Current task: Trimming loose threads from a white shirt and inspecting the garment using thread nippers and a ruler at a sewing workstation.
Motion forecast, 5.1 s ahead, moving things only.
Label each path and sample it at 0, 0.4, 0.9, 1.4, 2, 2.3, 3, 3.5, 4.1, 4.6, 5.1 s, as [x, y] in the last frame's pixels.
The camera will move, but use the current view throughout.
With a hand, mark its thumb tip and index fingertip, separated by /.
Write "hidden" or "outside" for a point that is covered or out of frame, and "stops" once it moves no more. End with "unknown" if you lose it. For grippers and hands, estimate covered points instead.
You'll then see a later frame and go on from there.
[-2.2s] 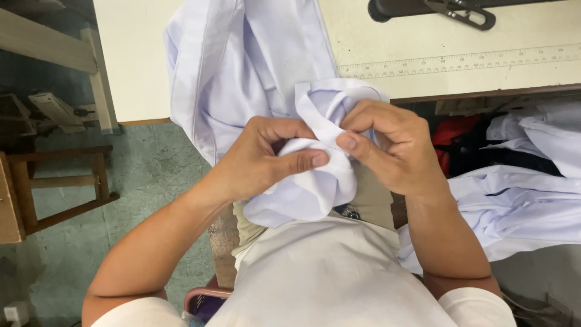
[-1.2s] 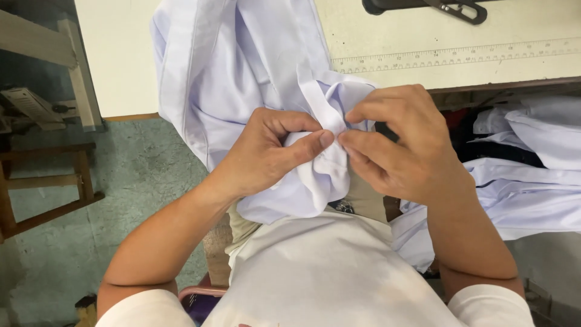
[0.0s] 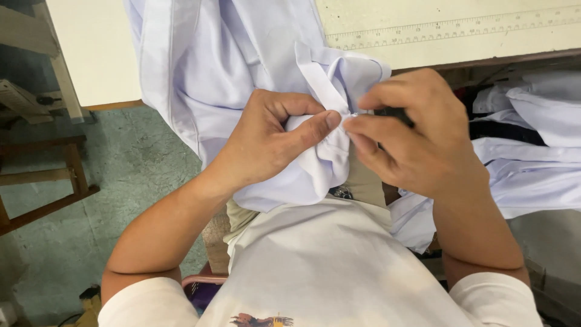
white shirt: [250, 84] [242, 91] [242, 95] [245, 92] [262, 81] [259, 97] [260, 105] [262, 101] [241, 84] [252, 85] [257, 78]
left hand: [339, 115]/[337, 138] [332, 114]/[326, 140] [330, 116]/[329, 140] [333, 118]/[329, 132] [333, 160]/[329, 158] [308, 150]/[309, 166] [327, 163]/[309, 181] [327, 163]/[303, 188] [316, 158]/[301, 179] [303, 127]/[290, 156] [282, 142]/[276, 167]
right hand: [353, 115]/[355, 123] [375, 131]/[378, 136] [369, 140]/[375, 135] [361, 139]/[361, 145] [347, 166]/[340, 126] [365, 195]/[364, 168] [348, 149]/[350, 152] [364, 180]/[357, 147] [338, 154]/[334, 153] [385, 133]/[393, 121] [349, 128]/[346, 124]

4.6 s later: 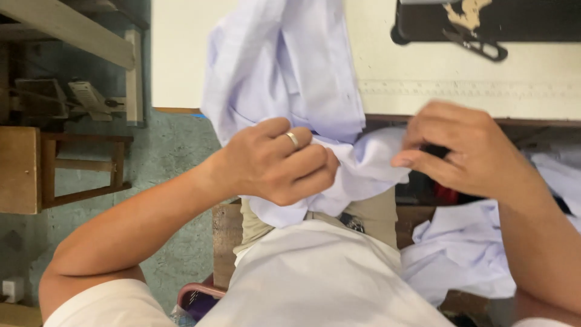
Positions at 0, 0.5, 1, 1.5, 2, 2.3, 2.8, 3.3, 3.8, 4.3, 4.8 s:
white shirt: [289, 104] [293, 102] [287, 113] [286, 116] [291, 96] [292, 98] [287, 115] [288, 106] [293, 111] [289, 115] [287, 116]
left hand: [324, 143]/[309, 167] [305, 156]/[295, 177] [312, 175]/[288, 193] [312, 156]/[309, 165] [323, 160]/[322, 162] [315, 150]/[310, 158] [309, 178]/[305, 179] [330, 172]/[325, 180] [344, 158]/[354, 172] [351, 153]/[353, 175] [363, 152]/[331, 174]
right hand: [396, 164]/[406, 156] [364, 155]/[362, 151] [342, 174]/[339, 169] [369, 154]/[371, 161] [385, 148]/[357, 145] [381, 167]/[349, 147] [345, 173]/[348, 181] [407, 98]/[403, 79] [354, 197]/[356, 161] [367, 175]/[378, 163] [406, 185]/[409, 189]

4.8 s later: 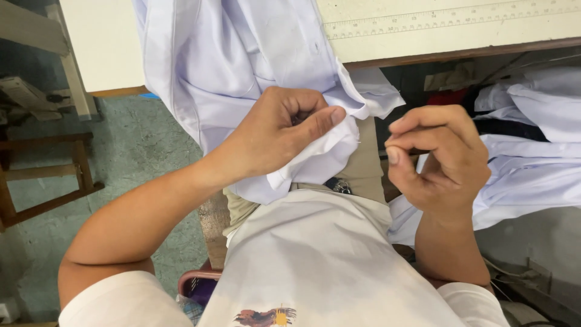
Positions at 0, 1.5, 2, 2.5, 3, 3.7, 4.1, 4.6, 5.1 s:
white shirt: [250, 82] [260, 64] [255, 58] [252, 71] [255, 77] [248, 78] [247, 75] [245, 79] [249, 81]
left hand: [342, 110]/[310, 141] [358, 98]/[365, 124] [347, 92]/[330, 126] [343, 100]/[350, 123] [371, 121]/[338, 145] [319, 164]/[307, 163] [268, 101]/[249, 138] [279, 139]/[277, 154] [291, 147]/[282, 165]
right hand: [392, 140]/[396, 144] [372, 117]/[391, 92] [369, 110]/[372, 107] [360, 113]/[363, 114] [404, 136]/[404, 140] [346, 168]/[295, 89] [315, 101]/[316, 113] [301, 128]/[308, 132] [318, 139]/[319, 126]

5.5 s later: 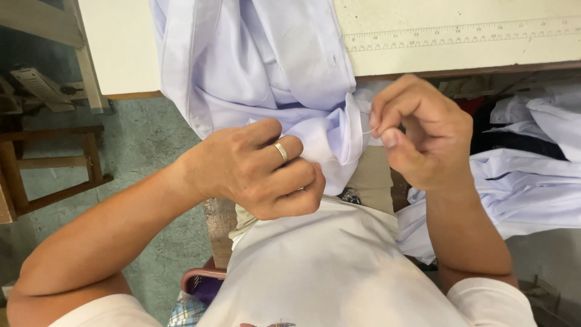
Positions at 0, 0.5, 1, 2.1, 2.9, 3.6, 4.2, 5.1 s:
white shirt: [263, 93] [267, 92] [259, 70] [257, 98] [261, 93] stops
left hand: [310, 162]/[300, 179] [320, 147]/[312, 155] [312, 140]/[310, 129] [330, 140]/[281, 160] [333, 155]/[333, 159] [337, 153]/[334, 156] [307, 216]/[315, 179] [330, 142]/[300, 159]
right hand: [382, 126]/[385, 134] [349, 149]/[349, 151] [294, 182]/[314, 115] [359, 188]/[360, 178] [346, 141]/[344, 145] [376, 136]/[377, 141] [356, 126]/[345, 132] [378, 107]/[383, 110]

